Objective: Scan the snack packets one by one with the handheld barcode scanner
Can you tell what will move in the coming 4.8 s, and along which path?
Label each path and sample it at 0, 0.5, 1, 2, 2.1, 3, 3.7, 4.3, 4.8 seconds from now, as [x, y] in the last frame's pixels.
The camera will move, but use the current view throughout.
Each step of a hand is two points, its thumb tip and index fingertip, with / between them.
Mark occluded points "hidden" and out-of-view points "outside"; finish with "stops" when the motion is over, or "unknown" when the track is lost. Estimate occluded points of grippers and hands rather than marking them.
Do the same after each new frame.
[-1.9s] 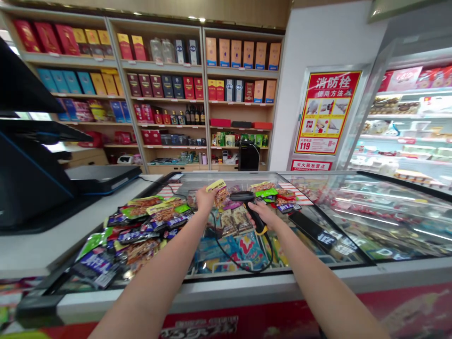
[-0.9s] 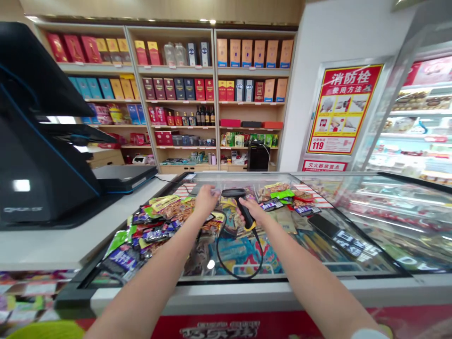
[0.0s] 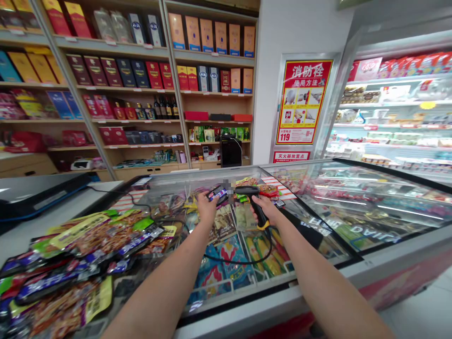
black and yellow barcode scanner: [253, 198] [251, 200] [250, 201] [171, 214] [166, 213] [265, 193] [261, 188] [255, 200] [254, 202]
purple and black snack packet: [217, 195] [215, 195] [215, 196] [18, 251] outside hidden hidden hidden hidden
green snack packet: [248, 192] [248, 192] [248, 192] [248, 192] [248, 192] [248, 192] [245, 191] [227, 189] [230, 187]
left hand: [216, 197]/[208, 192] [216, 196]/[211, 196] [217, 195]/[213, 195] [101, 213]/[94, 208] [92, 214]/[81, 205] [238, 186]/[231, 193] [239, 198]/[238, 192] [224, 189]/[221, 191] [224, 187]/[222, 190]
right hand: [249, 195]/[251, 201] [246, 199]/[251, 204] [245, 200]/[249, 205] [167, 205]/[169, 218] [160, 206]/[162, 220] [261, 187]/[262, 194] [256, 189]/[260, 195] [251, 197]/[254, 202] [250, 200]/[255, 205]

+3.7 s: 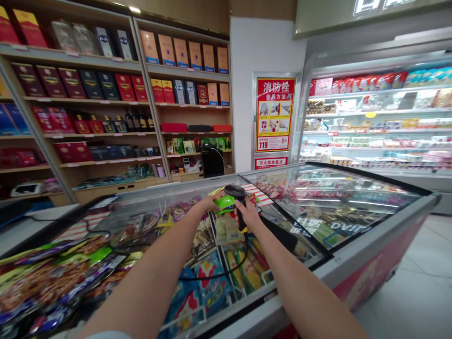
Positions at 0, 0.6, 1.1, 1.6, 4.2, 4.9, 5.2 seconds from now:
black and yellow barcode scanner: [238, 199] [232, 212] [231, 214] [226, 217] [231, 200] [238, 200] [237, 200]
green snack packet: [225, 202] [205, 202] [207, 201] [206, 200] [12, 280] stops
left hand: [219, 211]/[218, 204] [202, 203]/[199, 206] [202, 201]/[199, 204] [201, 200]/[198, 202] [225, 219]/[225, 220] [224, 215]/[217, 207] [210, 205]/[209, 207]
right hand: [232, 200]/[237, 206] [227, 209]/[231, 214] [227, 213]/[233, 217] [222, 216]/[227, 221] [226, 202]/[228, 207] [233, 201]/[236, 205] [232, 201]/[235, 207]

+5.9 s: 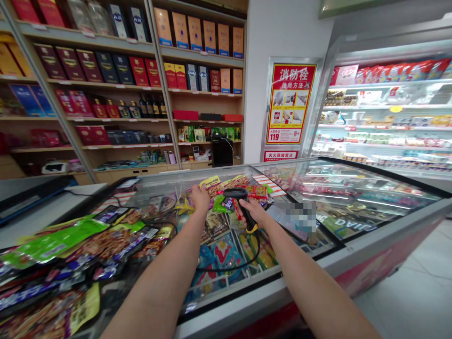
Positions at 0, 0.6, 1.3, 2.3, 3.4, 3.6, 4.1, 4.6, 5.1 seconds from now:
black and yellow barcode scanner: [242, 202] [211, 207] [129, 233] [243, 192] [241, 198] [241, 198] [219, 200] [129, 239] [119, 248]
yellow-topped snack packet: [213, 188] [172, 191] [54, 238] [66, 236] stops
purple and black snack packet: [228, 203] [228, 203] [228, 203] [226, 200] [211, 190] [212, 191] [179, 194] [28, 273] [25, 297]
left hand: [202, 186]/[202, 187] [161, 188]/[164, 188] [41, 230]/[47, 219] [224, 200]/[222, 200] [203, 189]/[203, 189] [204, 190]/[203, 190] [169, 193]/[169, 192] [7, 267]/[7, 267] [17, 280]/[8, 273]
right hand: [236, 199]/[241, 211] [206, 203]/[210, 214] [115, 231]/[128, 241] [241, 189]/[242, 201] [236, 197]/[241, 205] [235, 196]/[241, 204] [214, 196]/[218, 207] [116, 237]/[129, 245] [108, 246]/[119, 254]

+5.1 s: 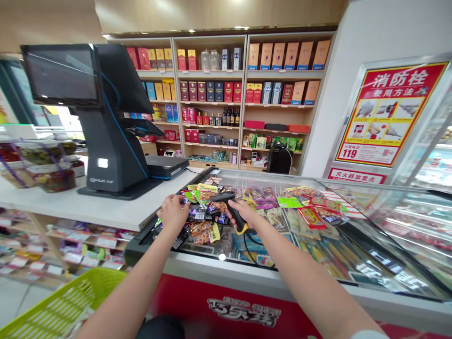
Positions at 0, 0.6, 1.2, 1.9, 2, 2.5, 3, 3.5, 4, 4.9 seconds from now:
black and yellow barcode scanner: [230, 204] [282, 197] [312, 198] [308, 202] [308, 202] [306, 203] [274, 197] [227, 198] [238, 194] [317, 197]
green snack packet: [290, 202] [290, 202] [290, 197] [288, 184] [287, 184] [285, 186] [247, 180] [197, 187] [208, 186] [208, 186]
left hand: [187, 202]/[183, 198] [258, 197]/[254, 193] [283, 199]/[275, 197] [277, 184]/[273, 189] [277, 184]/[273, 189] [273, 186]/[272, 189] [235, 179]/[234, 180] [187, 187]/[185, 185] [204, 178]/[202, 172] [300, 211]/[296, 205]
right hand: [225, 201]/[228, 208] [279, 193]/[282, 203] [309, 195]/[310, 204] [305, 200]/[307, 208] [305, 200]/[306, 209] [301, 201]/[304, 209] [271, 193]/[272, 202] [222, 193]/[224, 202] [235, 189]/[237, 198] [316, 193]/[313, 203]

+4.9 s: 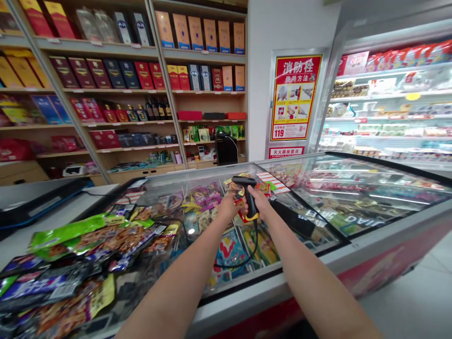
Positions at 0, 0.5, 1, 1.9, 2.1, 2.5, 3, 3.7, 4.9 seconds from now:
black and yellow barcode scanner: [248, 190] [248, 191] [249, 191] [242, 201] [241, 202] [205, 205] [130, 236] [177, 214] [257, 188]
red snack packet: [244, 211] [258, 236] [237, 204] [210, 194] [209, 193] [165, 197] [71, 239] [60, 240] [60, 240]
left hand: [239, 207]/[236, 201] [250, 226]/[243, 216] [229, 196]/[225, 196] [203, 191]/[202, 190] [203, 190]/[203, 189] [160, 190]/[161, 189] [58, 232]/[56, 234] [139, 202]/[137, 196] unknown
right hand: [246, 186]/[245, 198] [247, 186]/[245, 198] [248, 187]/[244, 198] [238, 199]/[241, 203] [237, 199]/[239, 205] [202, 202]/[208, 213] [118, 233]/[131, 240] [172, 209]/[178, 219] [255, 184]/[255, 195]

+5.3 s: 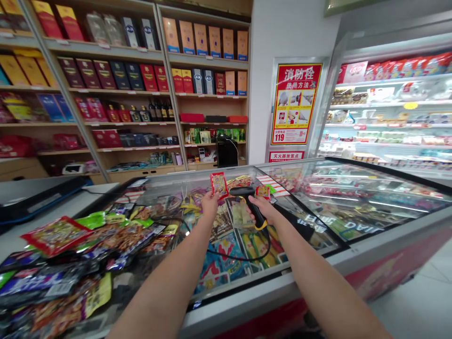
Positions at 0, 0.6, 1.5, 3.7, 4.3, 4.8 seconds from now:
black and yellow barcode scanner: [248, 200] [247, 201] [162, 221] [253, 194] [250, 196] [250, 197]
red snack packet: hidden [219, 186] [68, 227] [59, 231] stops
red snack packet: [255, 204] [255, 204] [255, 204] [242, 205] [238, 204] [227, 194]
right hand: [246, 196]/[247, 202] [244, 198]/[247, 206] [155, 218]/[166, 226] [251, 190]/[250, 196] [248, 192]/[247, 201] [248, 193]/[247, 200]

